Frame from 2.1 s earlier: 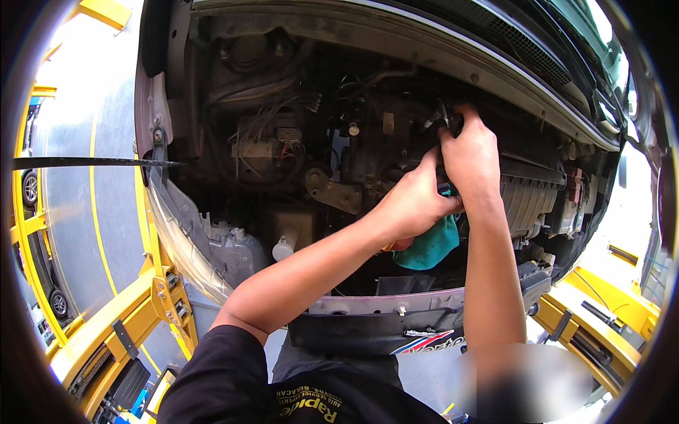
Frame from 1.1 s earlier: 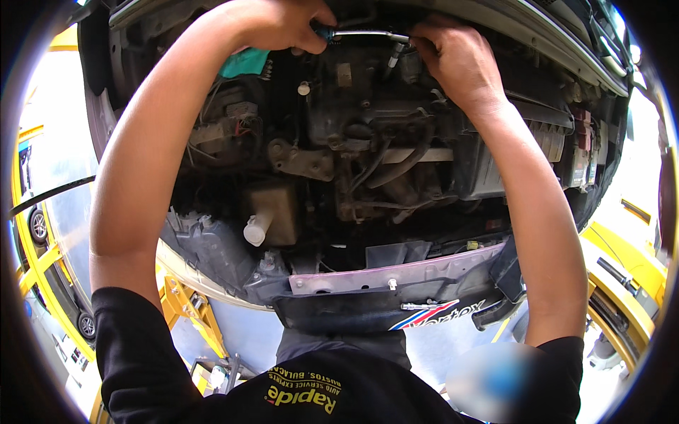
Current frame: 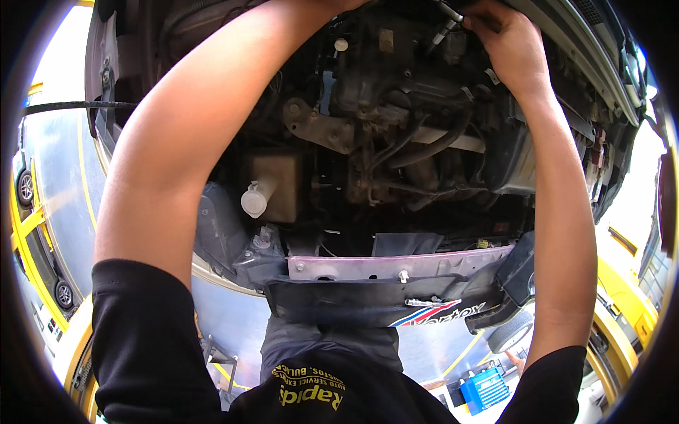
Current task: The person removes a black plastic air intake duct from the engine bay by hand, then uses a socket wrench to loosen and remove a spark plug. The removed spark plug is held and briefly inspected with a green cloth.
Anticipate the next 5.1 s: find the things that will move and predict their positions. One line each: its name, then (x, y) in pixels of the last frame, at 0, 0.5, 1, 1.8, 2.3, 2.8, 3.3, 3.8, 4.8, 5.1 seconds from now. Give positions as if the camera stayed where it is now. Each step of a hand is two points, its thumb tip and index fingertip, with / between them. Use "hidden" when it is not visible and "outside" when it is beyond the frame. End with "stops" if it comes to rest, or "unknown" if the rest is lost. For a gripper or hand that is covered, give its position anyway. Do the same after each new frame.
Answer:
green cloth: (338, 6) (373, 4) (361, 10) (394, 4) (399, 6) (356, 15) hidden hidden (341, 30) (343, 43)
right hand: (475, 20)/(473, 17) (478, 22)/(482, 23) (473, 15)/(480, 15) (473, 11)/(477, 9) (463, 12)/(470, 16) (445, 17)/(452, 15) (436, 2)/(442, 0) (439, 8)/(444, 7) (431, 8)/(421, 3) (432, 8)/outside

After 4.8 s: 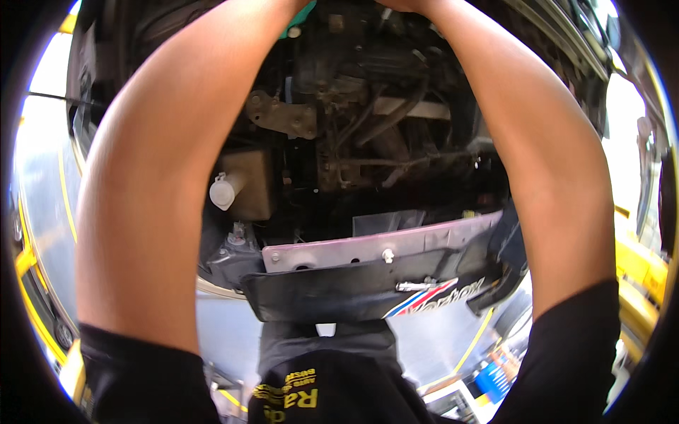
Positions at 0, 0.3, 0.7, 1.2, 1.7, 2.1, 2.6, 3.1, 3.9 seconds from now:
green cloth: (300, 18) (303, 27) (294, 83) (241, 41) (246, 16) (369, 170) (326, 157) (321, 40) (309, 75)
blue-handled ratchet wrench: hidden hidden outside outside outside (394, 49) (386, 33) (374, 66) (356, 115)
left hand: outside outside (323, 11)/outside outside outside (398, 90)/(363, 81) (389, 70)/(347, 62) outside (411, 92)/(397, 104)
right hand: outside outside (377, 2)/outside outside outside (390, 4)/outside (417, 15)/(411, 17) outside outside

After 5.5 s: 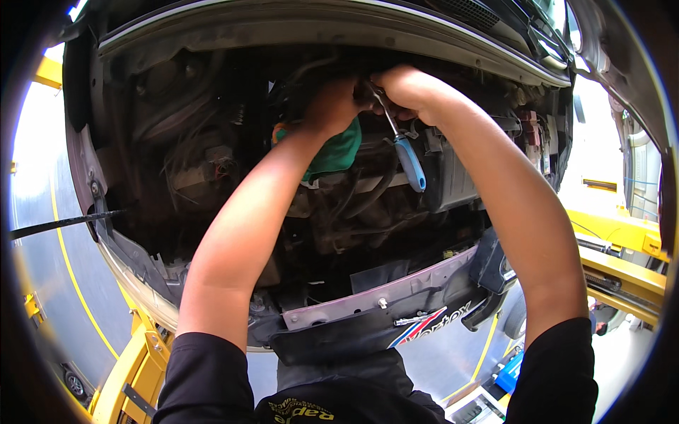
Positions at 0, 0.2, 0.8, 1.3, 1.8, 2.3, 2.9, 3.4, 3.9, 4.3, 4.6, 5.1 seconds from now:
green cloth: (334, 151) (333, 146) (312, 131) (324, 136) (340, 143) (337, 143) (339, 144) (342, 142) (338, 143) stops
blue-handled ratchet wrench: (402, 145) (406, 137) (400, 133) (442, 276) (454, 298) (444, 303) stops
spark plug socket with extension bar: (373, 104) (368, 97) hidden hidden (367, 86) (358, 87) (360, 84) (365, 84) (363, 87) (363, 86) (367, 89) (361, 85)
left hand: (369, 101)/(369, 93) (369, 95)/(370, 88) (354, 83)/(354, 81) (355, 85)/(338, 54) (376, 104)/(354, 91) (367, 104)/(363, 86) (370, 104)/(362, 87) (372, 102)/(363, 87) (370, 98)/(365, 84) (367, 98)/(362, 85) (375, 102)/(364, 82) (367, 98)/(360, 85)
right hand: (368, 76)/(370, 101) (364, 80)/(368, 100) (348, 91)/(361, 101) (442, 281)/(446, 277) (454, 279)/(459, 266) (374, 84)/(366, 75) (372, 86)/(367, 77) (370, 87)/(369, 78) (363, 87)/(363, 78) (363, 85)/(366, 76) (365, 88)/(369, 78) (354, 84)/(361, 78)

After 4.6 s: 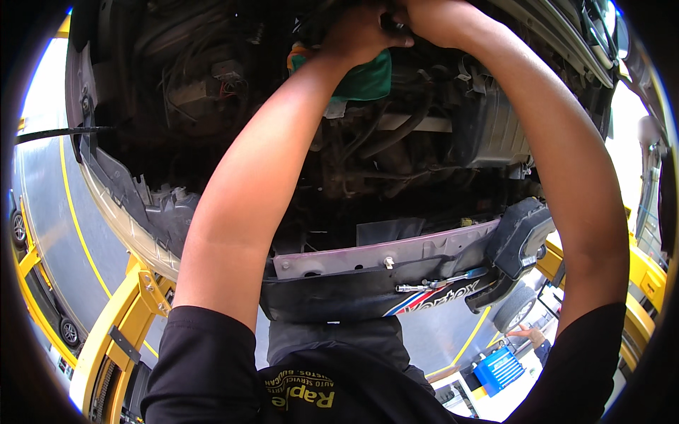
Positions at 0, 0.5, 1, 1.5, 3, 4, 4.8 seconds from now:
right hand: (398, 20)/(404, 13) (387, 12)/(395, 9) (406, 17)/(409, 13) (408, 18)/(411, 14) (406, 11)/(406, 6) (413, 20)/(407, 15) (408, 12)/(410, 7)

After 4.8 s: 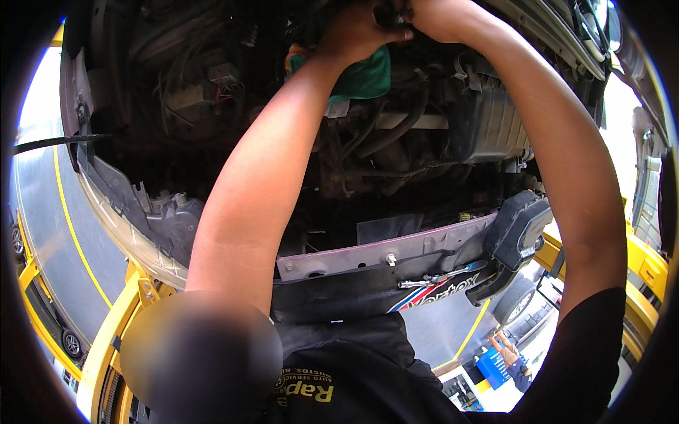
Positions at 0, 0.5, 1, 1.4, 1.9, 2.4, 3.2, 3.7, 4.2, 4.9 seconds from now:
green cloth: (362, 77) (298, 90) (282, 104) (368, 123) (321, 373) hidden outside outside outside outside
spark plug socket with extension bar: (400, 18) (408, 14) (478, 30) (475, 122) (429, 275) outside outside outside outside outside
spark plug: hidden (386, 40) (393, 33) (385, 102) (344, 244) outside outside outside outside outside
left hand: (408, 35)/(396, 8) (299, 82)/(300, 57) (245, 91)/(273, 82) (294, 145)/(353, 100) (250, 367)/(271, 369) outside outside outside outside outside
right hand: (406, 13)/(407, 8) outside (555, 30)/(540, 28) (567, 141)/(553, 132) (504, 317)/(500, 292) outside outside outside outside outside

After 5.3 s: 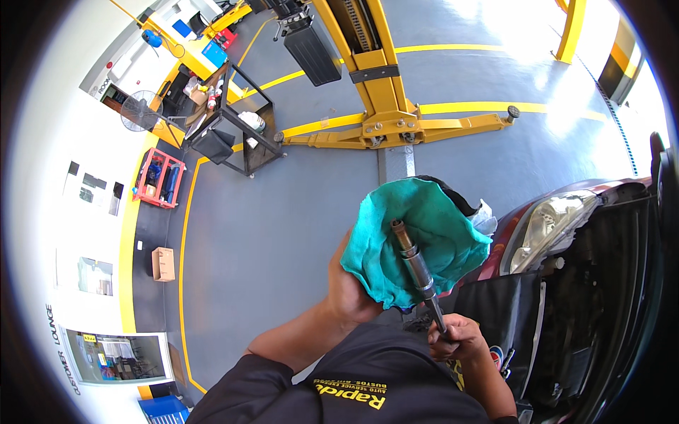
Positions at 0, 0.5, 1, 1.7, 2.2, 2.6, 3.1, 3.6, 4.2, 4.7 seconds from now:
green cloth: (417, 242) (352, 196) (282, 167) (339, 197) (359, 209) (351, 209) (345, 203) (326, 192) (318, 189) (326, 193)
spark plug socket with extension bar: (425, 288) (365, 245) (383, 261) (393, 188) (416, 163) (413, 164) (402, 166) (372, 151) (391, 148) (404, 160)
spark plug: (402, 236) (329, 195) (263, 173) (338, 200) (359, 211) (357, 210) (351, 216) (320, 200) (307, 190) (312, 191)
left hand: (352, 226)/(394, 214) (309, 189)/(330, 179) (236, 164)/(262, 144) (306, 187)/(336, 180) (320, 199)/(352, 192) (309, 197)/(347, 191) (302, 201)/(337, 194) (294, 191)/(321, 179) (288, 182)/(314, 173) (288, 179)/(319, 173)
right hand: (456, 326)/(428, 342) (399, 288)/(377, 296) (413, 298)/(398, 302) (362, 235)/(377, 227) (374, 227)/(379, 232) (381, 225)/(380, 241) (367, 226)/(365, 239) (339, 216)/(334, 231) (359, 214)/(353, 231) (364, 231)/(372, 246)

